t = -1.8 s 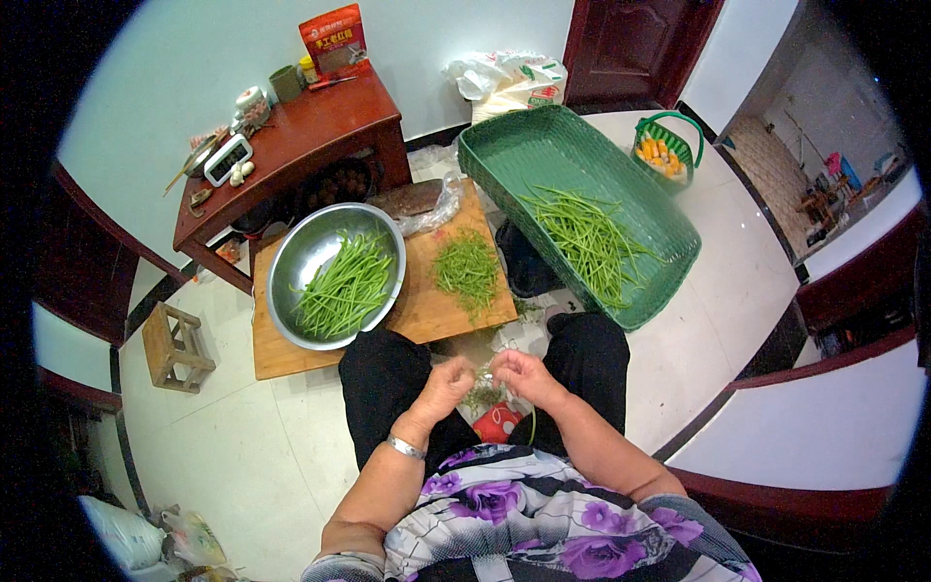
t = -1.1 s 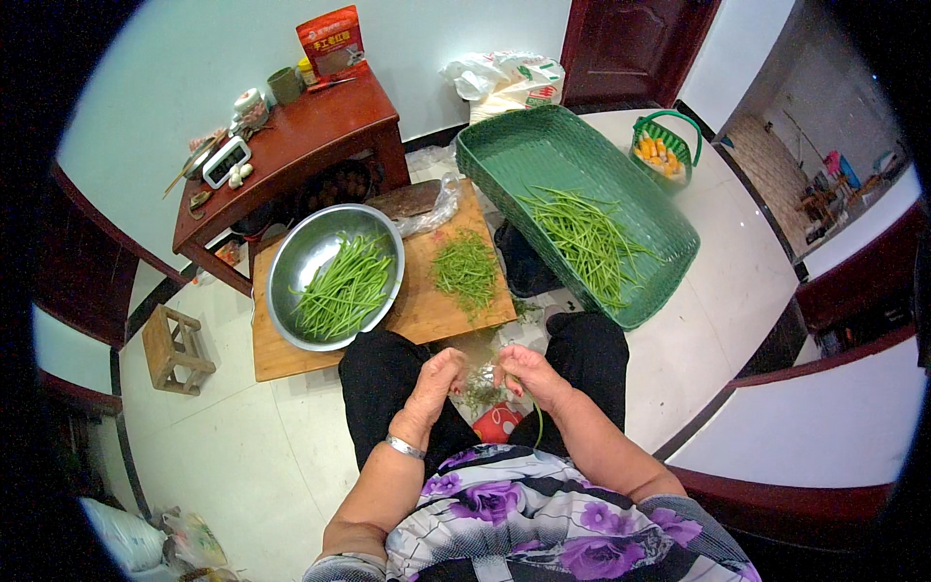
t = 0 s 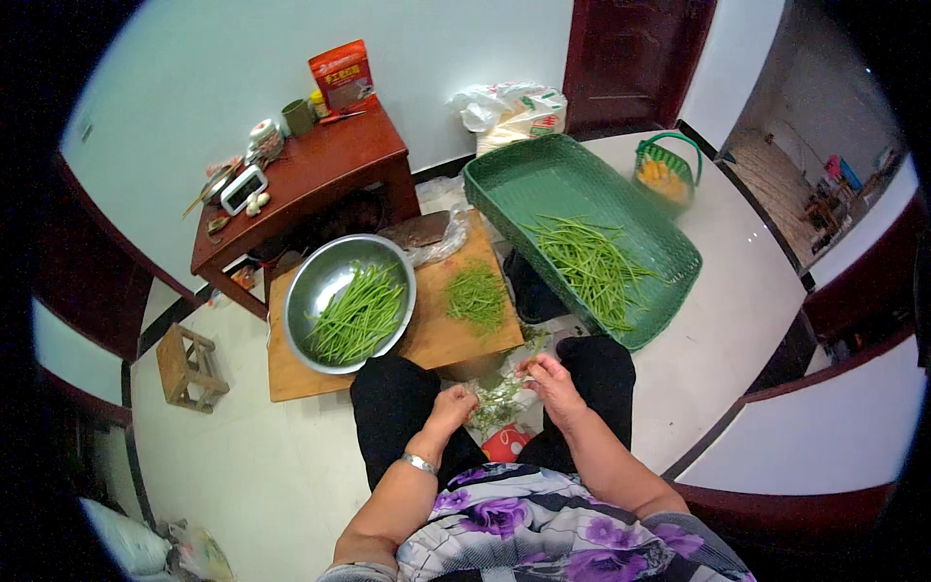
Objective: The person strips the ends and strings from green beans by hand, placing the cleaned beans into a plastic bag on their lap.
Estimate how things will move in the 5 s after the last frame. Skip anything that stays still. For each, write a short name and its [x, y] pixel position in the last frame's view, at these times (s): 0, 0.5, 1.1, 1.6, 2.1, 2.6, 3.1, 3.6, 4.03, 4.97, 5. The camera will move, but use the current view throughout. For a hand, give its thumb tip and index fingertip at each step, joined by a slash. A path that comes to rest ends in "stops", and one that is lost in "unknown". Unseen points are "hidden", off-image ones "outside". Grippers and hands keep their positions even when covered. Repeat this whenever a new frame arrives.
single long green bean: [521, 383] [514, 374] [495, 380] [491, 387] [492, 389] [494, 390] [492, 397] [493, 394] [495, 398] [504, 403] [512, 409]
left hand: [474, 397]/[474, 402] [479, 384]/[479, 379] [478, 380]/[479, 372] [480, 384]/[480, 379] [482, 388]/[482, 382] [479, 388]/[480, 385] [478, 391]/[480, 389] [475, 393]/[479, 392] [480, 399]/[480, 402] [484, 397]/[488, 395] [483, 397]/[488, 395]
right hand: [531, 366]/[524, 364] [522, 369]/[517, 368] [506, 386]/[501, 380] [504, 390]/[499, 388] [503, 392]/[500, 389] [500, 393]/[499, 390] [500, 398]/[499, 392] [502, 398]/[501, 393] [507, 398]/[507, 393] stops

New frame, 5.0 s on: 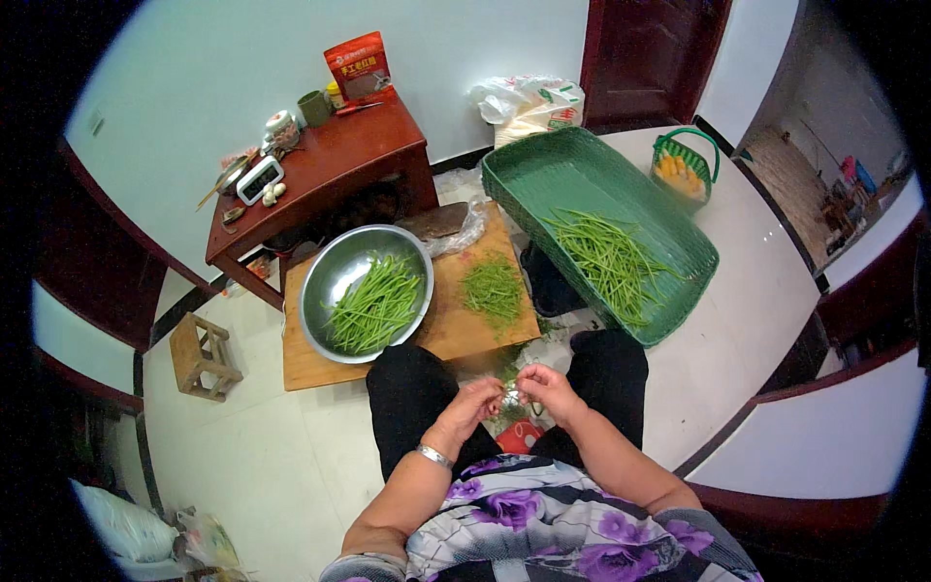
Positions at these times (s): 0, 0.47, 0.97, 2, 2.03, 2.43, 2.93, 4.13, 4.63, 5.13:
single long green bean: [527, 402] [538, 404] [521, 388] [510, 389] [509, 389] [507, 390] [521, 385] [593, 356] [579, 405] [563, 418]
left hand: [498, 389]/[503, 387] [491, 387]/[496, 386] [493, 383]/[495, 381] [492, 393]/[493, 394] [492, 393]/[494, 394] [501, 396]/[501, 398] [502, 396]/[503, 399] [366, 360]/[373, 357] [461, 377]/[464, 380] [503, 386]/[500, 384]
right hand: [521, 384]/[519, 382] [530, 373]/[529, 372] [524, 380]/[519, 380] [518, 391]/[516, 387] [518, 391]/[516, 387] [517, 392]/[514, 392] [532, 372]/[530, 371] [614, 328]/[612, 325] [585, 346]/[580, 343] [553, 362]/[546, 361]

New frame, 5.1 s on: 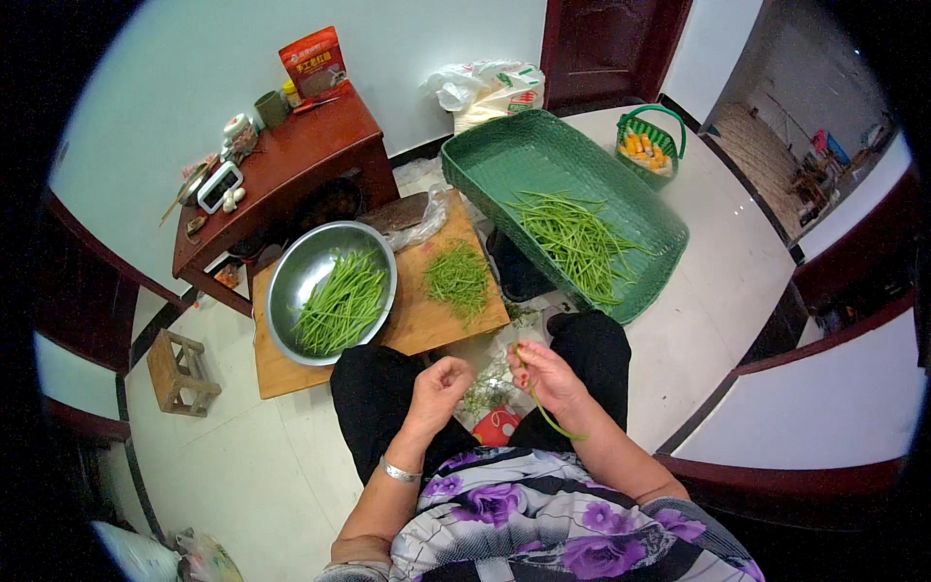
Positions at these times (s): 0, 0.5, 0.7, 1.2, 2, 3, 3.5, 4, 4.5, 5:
single long green bean: [538, 404] [534, 424] [536, 426] [546, 429] [551, 437] [547, 436] [523, 421] [529, 403] [609, 227] hidden
left hand: [473, 376]/[471, 375] [469, 371]/[472, 367] [473, 373]/[476, 371] [478, 381]/[478, 378] [475, 385]/[477, 383] [469, 383]/[472, 382] [469, 377]/[469, 382] [444, 372]/[445, 372] [474, 390]/[474, 398] [458, 384]/[456, 374]
right hand: [523, 348]/[516, 347] [491, 378]/[487, 381] [490, 379]/[487, 380] [491, 378]/[491, 375] [492, 384]/[493, 382] [488, 384]/[488, 381] [500, 370]/[496, 368] [533, 344]/[531, 345] [612, 201]/[613, 184] [521, 309]/[515, 304]

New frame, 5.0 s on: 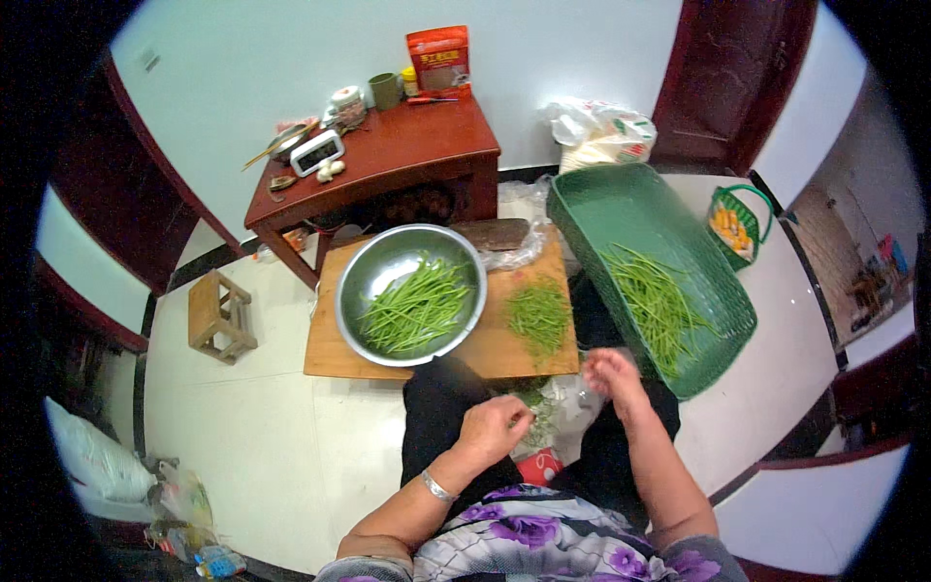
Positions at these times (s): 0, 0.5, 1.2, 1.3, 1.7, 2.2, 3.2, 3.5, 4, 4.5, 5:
handful of green beans: hidden [398, 291] [406, 278] [399, 265] [348, 239] [516, 339] [586, 301] [596, 299] stops
left hand: [524, 423]/[525, 412] [400, 303]/[399, 294] [405, 288]/[404, 280] [401, 274]/[401, 266] [360, 236]/[362, 232] [519, 316]/[532, 315] [578, 288]/[591, 299] [577, 282]/[587, 291] [561, 267]/[573, 271] [559, 271]/[561, 270] [551, 277]/[553, 278]
right hand: [599, 363]/[593, 356] [577, 365]/[572, 363] [573, 361]/[568, 362] [574, 362]/[569, 362] [578, 368]/[572, 366] [583, 359]/[572, 357] [598, 277]/[590, 280] [614, 272]/[607, 274] [577, 289]/[573, 292] stops

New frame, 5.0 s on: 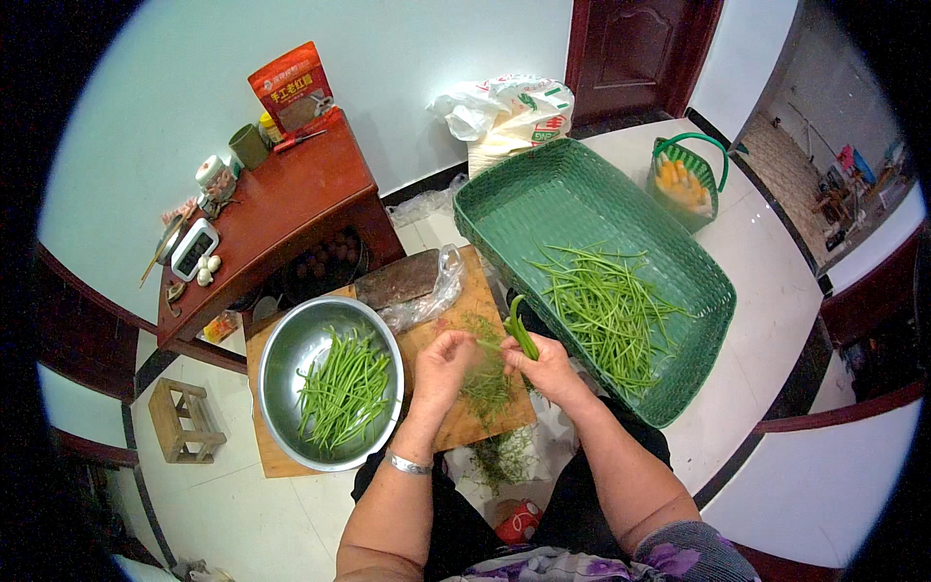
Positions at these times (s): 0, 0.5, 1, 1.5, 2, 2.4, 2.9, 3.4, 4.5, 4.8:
handful of green beans: [527, 349] [526, 354] [524, 356] [516, 351] [528, 361] [532, 359] [548, 355] [536, 364] stops
left hand: [471, 343]/[474, 340] [467, 360]/[471, 356] [468, 363]/[472, 360] [469, 354]/[469, 353] [476, 351]/[478, 351] [485, 358]/[486, 358] [477, 383]/[481, 383] [477, 355]/[476, 352] stops
right hand: [507, 355]/[504, 349] [509, 359]/[508, 342] [507, 359]/[506, 341] [500, 359]/[498, 355] [507, 359]/[505, 357] [514, 348]/[509, 349] [533, 336]/[527, 339] [511, 358]/[508, 358] [506, 369]/[505, 365] [504, 372]/[505, 365]

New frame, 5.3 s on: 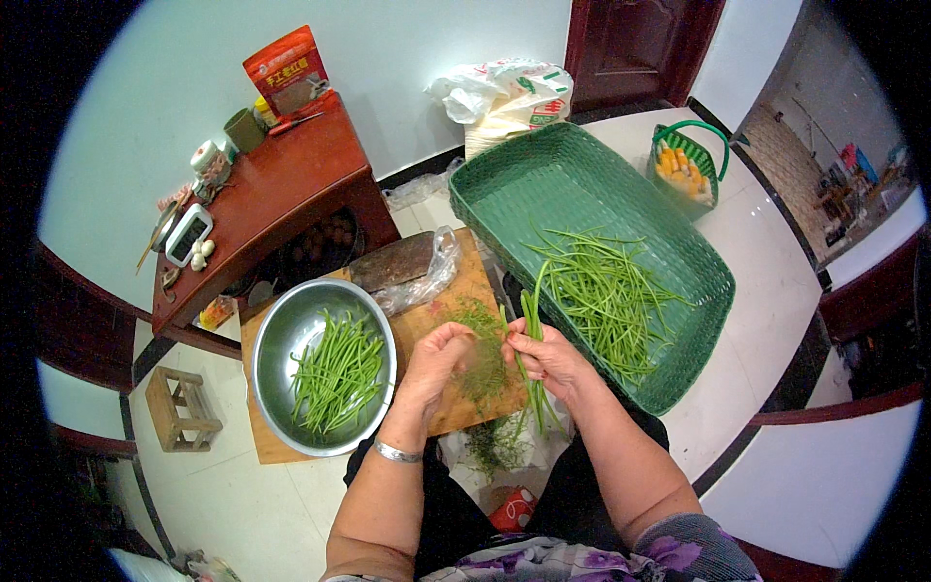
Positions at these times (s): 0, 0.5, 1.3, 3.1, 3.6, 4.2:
handful of green beans: [534, 348] [530, 349] [565, 321] [528, 349] [526, 346] [533, 349]
right hand: [513, 335]/[513, 331] [505, 346]/[505, 342] [550, 305]/[538, 301] [502, 349]/[498, 350] [502, 351]/[499, 352] [510, 335]/[508, 333]

